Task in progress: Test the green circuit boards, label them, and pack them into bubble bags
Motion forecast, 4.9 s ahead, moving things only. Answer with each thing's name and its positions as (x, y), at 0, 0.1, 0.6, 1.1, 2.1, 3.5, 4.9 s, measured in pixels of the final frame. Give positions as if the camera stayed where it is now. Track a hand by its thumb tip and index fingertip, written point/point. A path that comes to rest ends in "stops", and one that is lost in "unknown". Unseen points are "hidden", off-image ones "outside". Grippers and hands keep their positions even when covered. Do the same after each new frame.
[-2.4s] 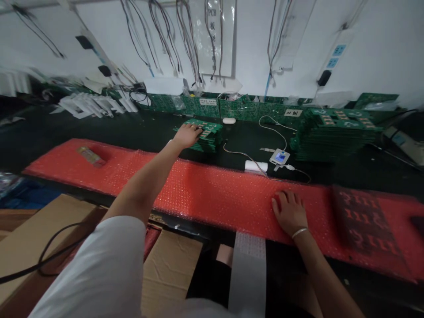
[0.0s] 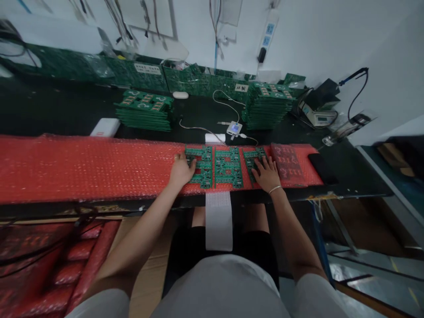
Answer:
green circuit board: (228, 167) (228, 167) (238, 168) (234, 167) stops
green circuit board: (199, 166) (200, 167) (204, 168) (205, 168) stops
green circuit board: hidden hidden hidden hidden hidden (171, 175) (182, 167)
left hand: (194, 160)/(187, 154) (196, 161)/(188, 154) (200, 162)/(191, 158) (202, 162)/(195, 158) (150, 120)/(150, 103) (165, 155)/(159, 162) (148, 166)/(139, 154)
right hand: (253, 169)/(255, 160) (243, 168)/(245, 159) (231, 179)/(233, 164) (243, 171)/(253, 160) (246, 179)/(246, 166) (172, 187)/(176, 166) (174, 179)/(179, 160)

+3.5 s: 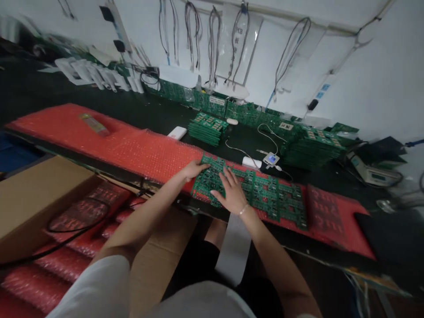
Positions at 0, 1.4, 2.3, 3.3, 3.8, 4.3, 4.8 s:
thin white test cable: (240, 150) (240, 150) (251, 151) (294, 167) (320, 176) stops
left hand: (215, 162)/(208, 167) (198, 167)/(195, 156) (244, 166)/(243, 153) (276, 186)/(277, 180) (238, 233)/(247, 220) (236, 230)/(245, 216) (237, 226)/(245, 214)
right hand: (214, 189)/(220, 173) (213, 184)/(221, 170) (264, 158)/(261, 159) unknown

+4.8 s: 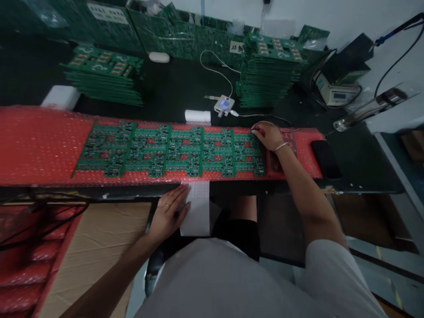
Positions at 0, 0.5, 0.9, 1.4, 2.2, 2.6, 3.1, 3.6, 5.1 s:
thin white test cable: (275, 117) (270, 118) (270, 118) (271, 118) (276, 115) (278, 116) (294, 124) (288, 127) (290, 130)
left hand: (187, 203)/(190, 189) (187, 199)/(189, 194) (185, 197)/(187, 199) (185, 199)/(187, 201) (250, 138)/(250, 140) (250, 138)/(251, 137) (251, 147)/(254, 145) (224, 162)/(229, 156) (227, 186)/(229, 189)
right hand: (252, 130)/(251, 131) (253, 130)/(253, 131) (253, 130)/(253, 131) (253, 130)/(252, 131) (261, 120)/(259, 124) (261, 120)/(259, 124) (262, 147)/(261, 148) (257, 158)/(256, 158) (259, 156)/(259, 157)

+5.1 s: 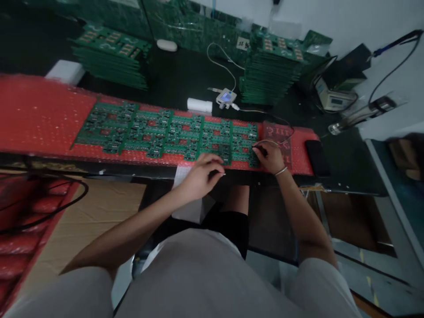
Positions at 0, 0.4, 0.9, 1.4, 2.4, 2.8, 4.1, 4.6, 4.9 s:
thin white test cable: (285, 123) (291, 122) (292, 123) (281, 118) (262, 118) (263, 118) (278, 118) (260, 116) (254, 111)
left hand: (222, 171)/(223, 175) (251, 159)/(252, 162) (251, 165)/(254, 163) (248, 182)/(253, 170) (189, 180)/(191, 179) (185, 181)/(188, 182) (236, 135)/(242, 135) (238, 153)/(240, 141) (209, 172)/(215, 161)
right hand: (254, 148)/(254, 149) (263, 142)/(261, 145) (264, 141)/(261, 144) (246, 143)/(243, 142) (242, 146)/(241, 145) (243, 146)/(242, 145) (251, 138)/(251, 136) (229, 115)/(232, 120) (222, 118)/(225, 122)

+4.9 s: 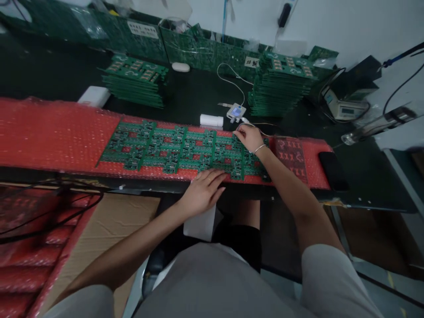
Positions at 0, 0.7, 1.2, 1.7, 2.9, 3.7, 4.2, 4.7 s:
thin white test cable: (265, 125) (261, 126) (263, 126) (261, 127) (267, 129) (269, 128) (279, 140) (278, 150)
left hand: (224, 187)/(229, 176) (205, 196)/(206, 193) (203, 196)/(205, 197) (204, 197)/(206, 195) (230, 142)/(232, 146) (231, 151)/(234, 150) (217, 167)/(225, 161) (203, 194)/(206, 192)
right hand: (233, 132)/(237, 135) (233, 131)/(236, 134) (233, 131)/(236, 135) (233, 131)/(235, 134) (237, 126)/(241, 132) (236, 124)/(240, 130) (236, 157)/(236, 157) (233, 160)/(233, 161)

